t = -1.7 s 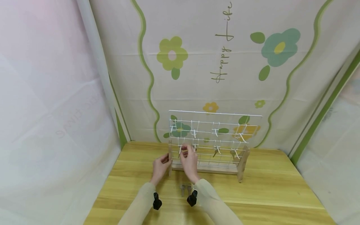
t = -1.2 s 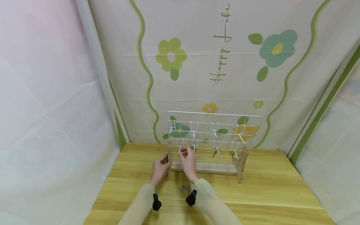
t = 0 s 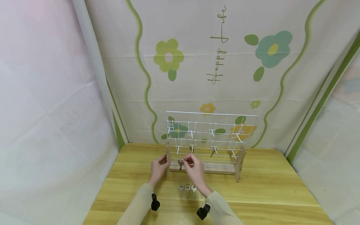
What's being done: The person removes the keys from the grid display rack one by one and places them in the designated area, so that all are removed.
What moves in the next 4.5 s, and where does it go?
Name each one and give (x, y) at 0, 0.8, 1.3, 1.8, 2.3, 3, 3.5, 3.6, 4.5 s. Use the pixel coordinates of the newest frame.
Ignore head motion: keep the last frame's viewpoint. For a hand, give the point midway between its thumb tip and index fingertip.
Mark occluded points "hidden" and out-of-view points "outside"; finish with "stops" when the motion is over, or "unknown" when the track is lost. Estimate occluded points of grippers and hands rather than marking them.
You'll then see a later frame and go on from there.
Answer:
silver key: (181, 164) (203, 183) (208, 190) stops
right hand: (183, 162) (206, 181) (210, 188) (211, 188) (212, 189) (205, 174) (197, 154) (196, 152) (193, 150)

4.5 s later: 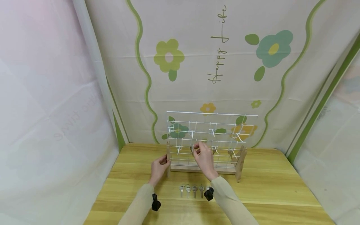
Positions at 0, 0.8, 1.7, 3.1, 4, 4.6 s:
silver key: (192, 149) (193, 157) (211, 183) (217, 191) stops
right hand: (194, 150) (195, 155) (214, 181) (221, 189) (221, 175) (218, 153)

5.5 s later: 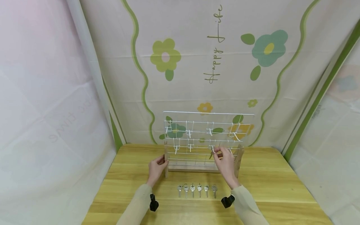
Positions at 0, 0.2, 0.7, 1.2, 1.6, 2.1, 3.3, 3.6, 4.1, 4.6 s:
silver key: (212, 154) (210, 156) (211, 159) (216, 167) (218, 176) (222, 186) (221, 190) stops
right hand: (215, 154) (215, 155) (217, 158) (221, 167) (222, 175) (224, 184) (221, 188) stops

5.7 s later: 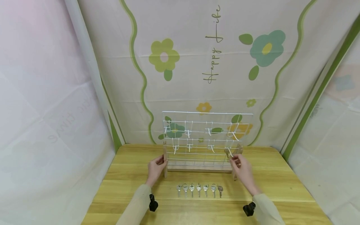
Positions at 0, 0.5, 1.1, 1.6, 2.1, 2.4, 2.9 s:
silver key: (227, 152) (227, 152) (227, 152) (229, 157) (230, 162) (230, 170) (230, 185)
right hand: (232, 161) (231, 152) (230, 153) (232, 157) (234, 161) (234, 170) (233, 184)

